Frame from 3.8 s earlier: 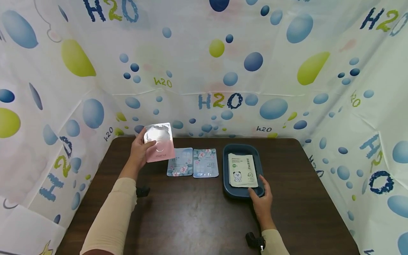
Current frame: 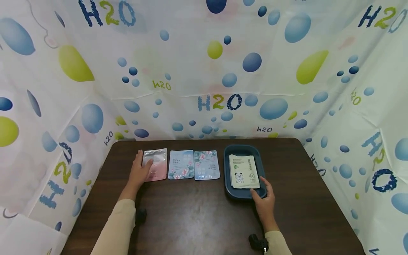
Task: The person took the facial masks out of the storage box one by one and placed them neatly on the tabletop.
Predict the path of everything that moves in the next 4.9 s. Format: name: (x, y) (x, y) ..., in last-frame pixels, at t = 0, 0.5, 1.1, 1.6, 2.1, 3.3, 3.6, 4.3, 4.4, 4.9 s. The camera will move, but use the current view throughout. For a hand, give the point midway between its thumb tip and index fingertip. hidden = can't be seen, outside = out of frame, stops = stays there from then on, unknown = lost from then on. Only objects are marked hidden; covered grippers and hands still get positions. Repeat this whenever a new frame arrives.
left hand: (142, 155) (144, 142) (164, 133) (195, 132) (217, 139) (232, 158) (233, 159) (235, 159) (236, 160) (238, 161)

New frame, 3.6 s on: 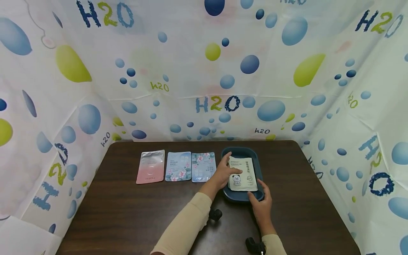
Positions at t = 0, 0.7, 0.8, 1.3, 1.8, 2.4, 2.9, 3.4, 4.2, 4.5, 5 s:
white facial mask packet with cartoon bear: (243, 174) (244, 174) (244, 176) (244, 178) (244, 179) (241, 175) (235, 167) (229, 163) (212, 167) (208, 171) (202, 181)
left hand: (231, 161) (232, 161) (234, 162) (235, 163) (237, 165) (232, 161) (226, 152) (217, 147) (200, 150) (196, 156) (192, 166)

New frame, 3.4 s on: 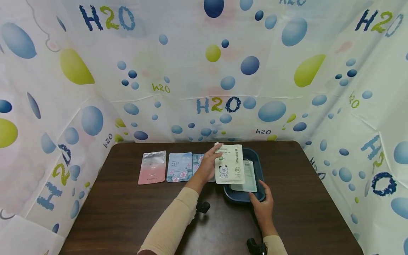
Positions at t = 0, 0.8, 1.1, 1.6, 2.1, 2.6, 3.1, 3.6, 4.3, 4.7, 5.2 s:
white facial mask packet with cartoon bear: (229, 164) (212, 167) (208, 171) (201, 181) (205, 190) (205, 197) (204, 200) stops
left hand: (218, 148) (201, 151) (197, 157) (193, 166) (199, 182) (196, 189) (197, 192) (197, 192) (197, 192) (197, 182) (200, 168)

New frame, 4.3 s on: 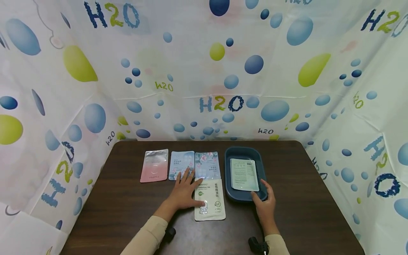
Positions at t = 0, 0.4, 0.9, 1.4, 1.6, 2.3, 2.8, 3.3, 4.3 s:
left hand: (199, 190) (199, 181) (203, 167) (214, 155) (219, 151) (232, 147) (237, 150) (238, 157) (242, 160)

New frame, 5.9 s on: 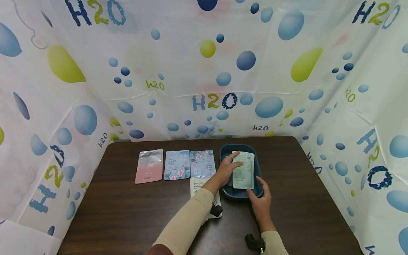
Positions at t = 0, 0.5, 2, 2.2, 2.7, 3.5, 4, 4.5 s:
pale green facial mask packet: (244, 170) (243, 168) (233, 153) (231, 151) (225, 149) (215, 145) (206, 149) (193, 154)
left hand: (237, 156) (234, 154) (218, 139) (216, 138) (210, 135) (197, 131) (189, 136) (177, 141)

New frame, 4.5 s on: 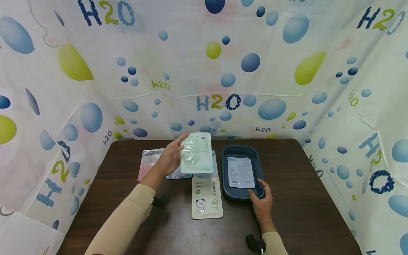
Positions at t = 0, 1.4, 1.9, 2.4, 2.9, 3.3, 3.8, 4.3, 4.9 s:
pale green facial mask packet: (196, 153) (176, 186) (175, 191) (175, 194) stops
left hand: (181, 140) (169, 174) (170, 186) (170, 191) (170, 191) (171, 191) (171, 192) (176, 184) (191, 171)

